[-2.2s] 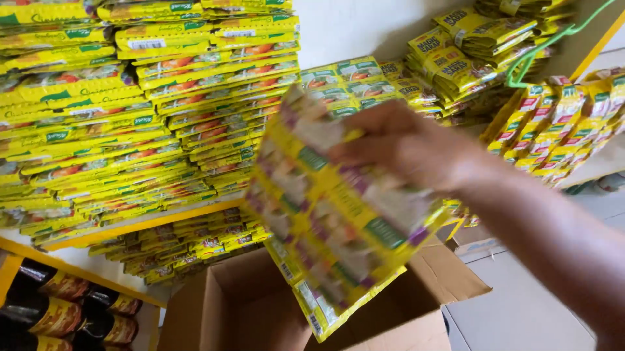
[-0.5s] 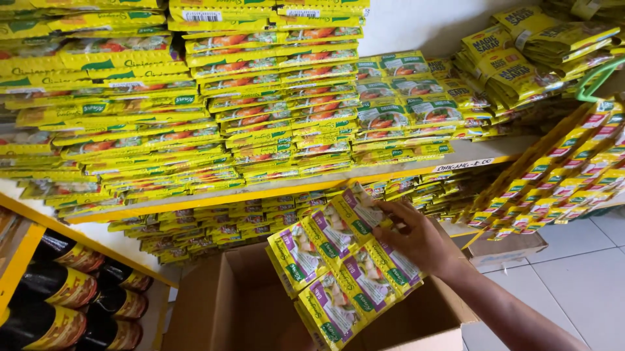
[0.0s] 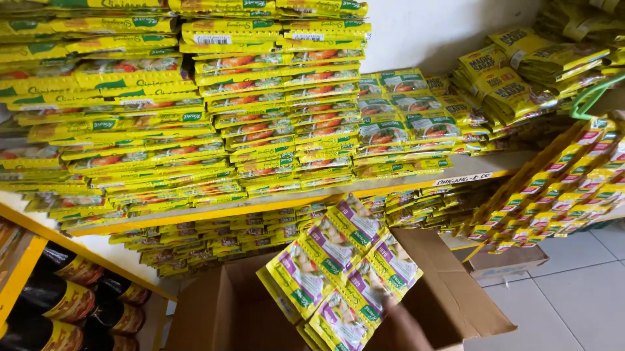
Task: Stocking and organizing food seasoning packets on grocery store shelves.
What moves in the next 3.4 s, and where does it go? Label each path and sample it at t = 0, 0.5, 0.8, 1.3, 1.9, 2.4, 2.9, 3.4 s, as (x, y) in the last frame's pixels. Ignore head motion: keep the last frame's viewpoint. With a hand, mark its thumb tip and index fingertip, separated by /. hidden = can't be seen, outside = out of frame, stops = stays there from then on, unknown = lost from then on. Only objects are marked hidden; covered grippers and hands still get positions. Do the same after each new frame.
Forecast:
bunch of yellow and purple Knorr seasoning packets: (342, 273) (372, 274) (410, 257) (434, 83) (408, 80) (399, 85) (389, 87) (412, 93)
right hand: (399, 291)/(373, 276) (408, 298)/(407, 274) (452, 264)/(450, 239) (481, 79)/(474, 68) (418, 77)/(415, 71) (415, 85)/(417, 66) (407, 98)/(403, 85) (469, 232)/(473, 154)

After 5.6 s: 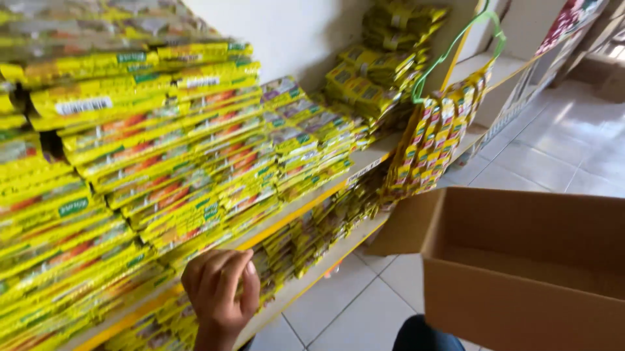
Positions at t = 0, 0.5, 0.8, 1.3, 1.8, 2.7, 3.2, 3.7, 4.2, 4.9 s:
green hanger with strips of yellow sachets: (439, 132) (439, 132) (439, 132) (439, 132) (462, 124) outside outside outside outside outside
left hand: (251, 261)/(250, 251) (263, 241)/(257, 238) (273, 211)/(271, 208) outside (493, 44)/(483, 44) unknown

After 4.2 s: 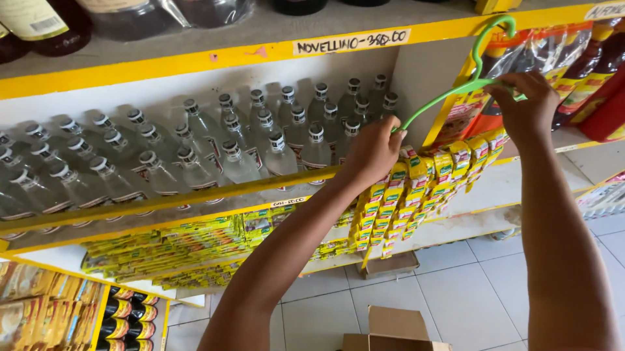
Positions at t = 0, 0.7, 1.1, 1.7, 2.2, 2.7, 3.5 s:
green hanger with strips of yellow sachets: (430, 175) (424, 186) (371, 242) stops
bundle of yellow Magic Sarap packets: hidden hidden hidden hidden (320, 220) (331, 212) (333, 214)
left hand: (404, 131)/(397, 129) (387, 150)/(386, 124) (326, 267)/(329, 247) (305, 248)/(297, 223) (320, 247)/(319, 233) (323, 242)/(324, 230) (320, 249)/(322, 241)
right hand: (491, 91)/(497, 87) (488, 116)/(502, 94) (412, 248)/(407, 245) (315, 250)/(329, 237) (330, 252)/(340, 241) (335, 246)/(344, 237) (346, 250)/(341, 233)

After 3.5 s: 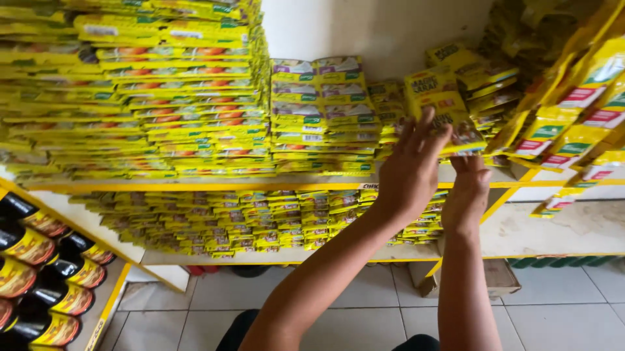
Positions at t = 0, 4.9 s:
left hand: (430, 156)/(445, 127) outside
right hand: (487, 165)/(466, 138) outside/(217, 347)

